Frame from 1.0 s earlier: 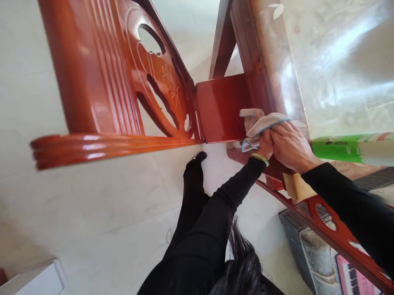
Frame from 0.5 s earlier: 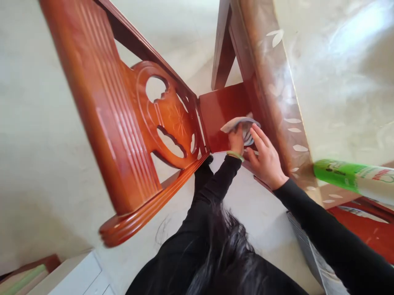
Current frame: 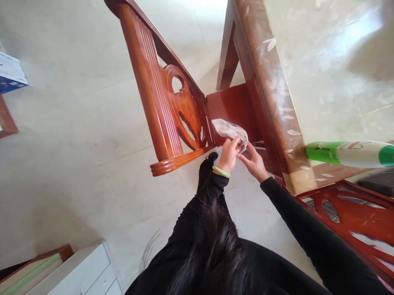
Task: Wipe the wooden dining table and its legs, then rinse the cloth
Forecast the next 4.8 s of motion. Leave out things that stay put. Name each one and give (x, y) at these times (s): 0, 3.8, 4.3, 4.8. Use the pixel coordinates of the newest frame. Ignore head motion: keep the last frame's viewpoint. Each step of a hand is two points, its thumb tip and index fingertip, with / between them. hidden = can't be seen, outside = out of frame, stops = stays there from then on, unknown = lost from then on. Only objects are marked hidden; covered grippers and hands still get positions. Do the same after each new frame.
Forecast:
grey cleaning cloth: (232, 131) hidden (235, 32) (263, 10)
clear plastic table cover with leaf pattern: (332, 86) (332, 86) (349, 75) (362, 68)
right hand: (237, 152)/(241, 141) (263, 144)/(257, 136) (248, 67)/(255, 55) (297, 22)/(286, 39)

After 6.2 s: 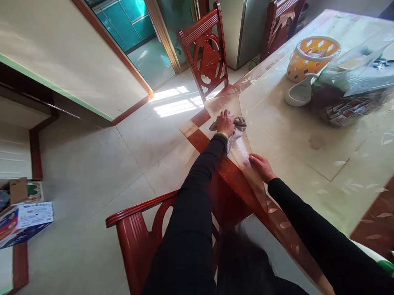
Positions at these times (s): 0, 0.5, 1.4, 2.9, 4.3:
grey cleaning cloth: (235, 126) (229, 113) (248, 143) outside outside
clear plastic table cover with leaf pattern: (320, 131) (326, 131) hidden (309, 125) (309, 125)
left hand: (232, 123)/(235, 119) (226, 101)/(224, 103) (245, 148)/(246, 145) outside outside

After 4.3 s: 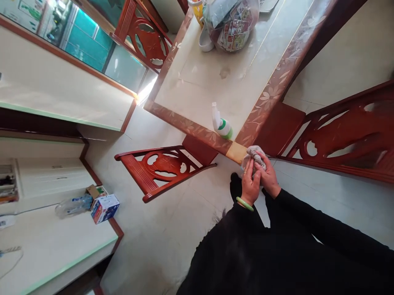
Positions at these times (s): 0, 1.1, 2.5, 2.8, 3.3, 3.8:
grey cleaning cloth: (254, 160) (246, 153) (279, 77) (261, 121) (270, 92) (262, 121)
left hand: (259, 171)/(255, 160) (239, 161)/(234, 153) (239, 159)/(235, 155) (240, 159)/(234, 153) (239, 158)/(234, 151) (234, 155)/(229, 152)
right hand: (254, 164)/(254, 154) (241, 159)/(243, 155) (284, 73)/(283, 65) (260, 122)/(260, 110) (271, 91)/(274, 79) (259, 122)/(263, 109)

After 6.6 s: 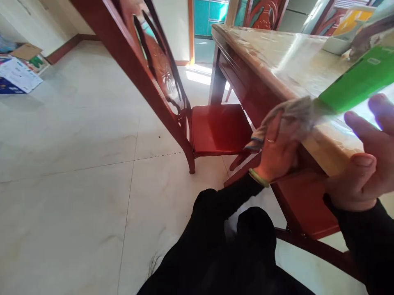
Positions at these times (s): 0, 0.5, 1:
grey cleaning cloth: (284, 119) (272, 130) (235, 80)
left hand: (285, 131)/(290, 120) (278, 144)/(279, 126) (242, 76)/(243, 81)
right hand: (363, 157)/(339, 117) (366, 162)/(347, 122) (374, 168)/(362, 118)

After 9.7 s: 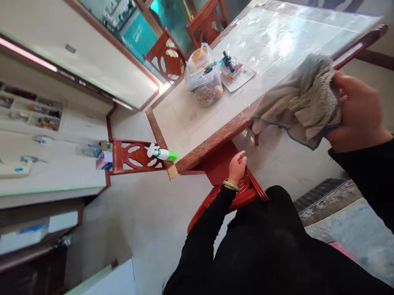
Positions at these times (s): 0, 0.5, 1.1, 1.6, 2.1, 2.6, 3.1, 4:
grey cleaning cloth: (302, 98) (258, 81) (246, 134) (239, 128) (221, 140) (239, 124) (213, 144) (212, 145)
clear plastic table cover with leaf pattern: (240, 78) (240, 78) (240, 78) (240, 78) (233, 123) (228, 121) (224, 125) (220, 130)
left hand: (246, 156)/(248, 152) (265, 117)/(260, 116) (243, 137)/(240, 135) (241, 119)/(233, 123) (224, 135)/(219, 135) (246, 117)/(237, 119) (219, 139)/(212, 140) (219, 140)/(212, 140)
right hand: (326, 78)/(311, 83) (250, 79)/(243, 85) (247, 131)/(244, 133) (248, 120)/(238, 128) (229, 133)/(223, 137) (247, 119)/(239, 122) (221, 137)/(213, 140) (221, 139)/(214, 141)

